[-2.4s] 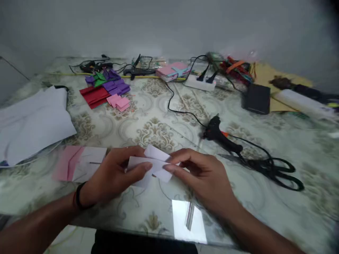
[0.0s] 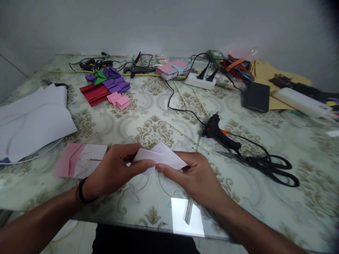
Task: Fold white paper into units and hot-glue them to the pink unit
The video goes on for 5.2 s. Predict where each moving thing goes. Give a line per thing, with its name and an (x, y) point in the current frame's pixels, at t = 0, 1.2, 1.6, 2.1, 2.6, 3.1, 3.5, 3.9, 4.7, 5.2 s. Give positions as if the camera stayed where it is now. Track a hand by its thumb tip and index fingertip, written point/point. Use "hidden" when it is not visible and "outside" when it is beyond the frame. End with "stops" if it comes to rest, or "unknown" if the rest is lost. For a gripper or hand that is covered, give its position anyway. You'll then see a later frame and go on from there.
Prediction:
folded white paper: (159, 158) (165, 163) (164, 167) (165, 169) (162, 173) (162, 186) (161, 179) (158, 189) (161, 196) (160, 198)
left hand: (154, 161)/(146, 162) (140, 159)/(149, 160) (140, 162)/(154, 167) (153, 168)/(154, 157) (153, 163)/(143, 174) (155, 166)/(136, 183) (155, 168)/(143, 179) (157, 172)/(137, 182) (157, 179)/(136, 184) (156, 181)/(135, 185)
right hand: (156, 164)/(163, 173) (161, 167)/(170, 172) (161, 169)/(166, 171) (160, 164)/(164, 174) (156, 165)/(160, 173) (153, 177)/(165, 183) (154, 171)/(162, 175) (153, 173)/(164, 180) (154, 170)/(161, 180) (157, 169)/(160, 180)

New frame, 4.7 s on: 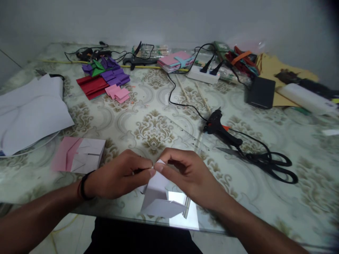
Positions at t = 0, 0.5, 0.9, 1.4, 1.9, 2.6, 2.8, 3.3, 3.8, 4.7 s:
folded white paper: (159, 192) (158, 194) (161, 174) (162, 164) (158, 163) (155, 163) (151, 158) (157, 173) (155, 171) (161, 176)
left hand: (155, 174)/(133, 179) (154, 177)/(133, 180) (152, 160)/(133, 172) (150, 156)/(157, 148) (147, 154)/(151, 160) (139, 146)/(140, 153) (139, 143)/(139, 150) (149, 160)/(152, 165) (141, 153)/(142, 160) (149, 160)/(152, 167)
right hand: (153, 165)/(159, 175) (156, 164)/(159, 175) (160, 155)/(158, 161) (162, 157)/(161, 162) (160, 160)/(159, 165) (170, 154)/(170, 161) (180, 144)/(177, 145) (160, 165)/(159, 169) (174, 161)/(174, 165) (158, 169)/(160, 171)

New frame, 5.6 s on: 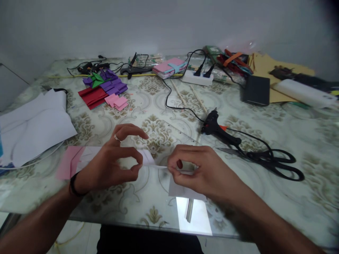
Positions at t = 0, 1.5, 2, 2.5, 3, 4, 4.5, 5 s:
folded white paper: (162, 169) (152, 170) (156, 170) (155, 173) (155, 169) (157, 174) (159, 164) (171, 173)
left hand: (136, 158)/(139, 165) (141, 159)/(144, 168) (145, 160)/(147, 167) (148, 165)/(153, 173) (143, 159)/(147, 166) (148, 166)/(153, 171) (140, 161)/(146, 168) (148, 163)/(157, 141)
right hand: (175, 167)/(174, 174) (166, 163)/(164, 169) (163, 166)/(161, 167) (162, 169)/(162, 175) (175, 159)/(177, 166) (157, 171)/(157, 175) (171, 164)/(169, 171) (165, 155)/(170, 160)

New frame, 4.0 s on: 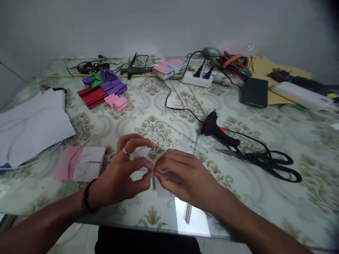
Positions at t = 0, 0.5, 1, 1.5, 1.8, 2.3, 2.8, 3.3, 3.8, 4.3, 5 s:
folded white paper: (156, 175) (159, 165) (170, 174) (148, 165) (147, 160) (146, 157) (146, 160) (156, 167) (151, 170) (148, 164) (147, 174)
left hand: (148, 167)/(152, 172) (139, 162)/(145, 169) (148, 164)/(156, 141) (144, 159)/(145, 157) (143, 156)/(143, 153) (143, 148)/(140, 156) (145, 159)/(148, 156) (130, 137)/(142, 158) (153, 184)/(152, 172) (145, 168)/(148, 155) (144, 171)/(153, 145)
right hand: (156, 172)/(157, 176) (170, 165)/(168, 172) (165, 156)/(169, 161) (175, 150)/(161, 148) (148, 184)/(144, 164) (161, 153)/(158, 153) (166, 171)/(163, 167) (169, 158)/(176, 168) (163, 163)/(156, 163) (160, 169)/(153, 156) (154, 170)/(152, 160)

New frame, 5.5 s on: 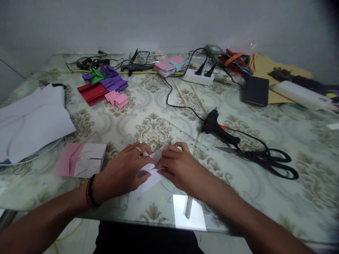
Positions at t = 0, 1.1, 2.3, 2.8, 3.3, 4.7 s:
folded white paper: (149, 175) (149, 163) (151, 171) (158, 179) (157, 176) (152, 168)
left hand: (148, 172)/(152, 167) (145, 174)/(151, 176) (144, 173)/(153, 165) (154, 179)/(159, 164) (155, 181)/(156, 170) (144, 152)/(139, 150)
right hand: (157, 169)/(158, 171) (158, 155)/(161, 159) (159, 174)/(155, 163) (164, 170)/(161, 158) (172, 171)/(161, 152) (158, 172)/(150, 160)

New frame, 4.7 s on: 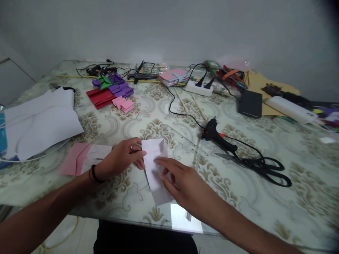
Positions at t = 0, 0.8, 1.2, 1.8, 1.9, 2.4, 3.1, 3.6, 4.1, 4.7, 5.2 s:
left hand: (150, 155)/(144, 152) (147, 162)/(153, 149) (142, 163)/(142, 162) (137, 159)/(142, 161) (137, 157)/(142, 158) (140, 160)/(142, 157) (135, 160)/(140, 165) (130, 163)/(141, 170) (131, 161)/(141, 168) (130, 160)/(139, 167) (143, 159)/(146, 165)
right hand: (162, 174)/(154, 162) (160, 166)/(159, 166) (159, 175)/(157, 175) (164, 177)/(155, 170) (166, 183)/(155, 176) (155, 177)/(151, 168) (151, 166)/(152, 169) (158, 174)/(151, 170) (159, 170)/(154, 167) (162, 173)/(151, 168) (158, 176)/(153, 173)

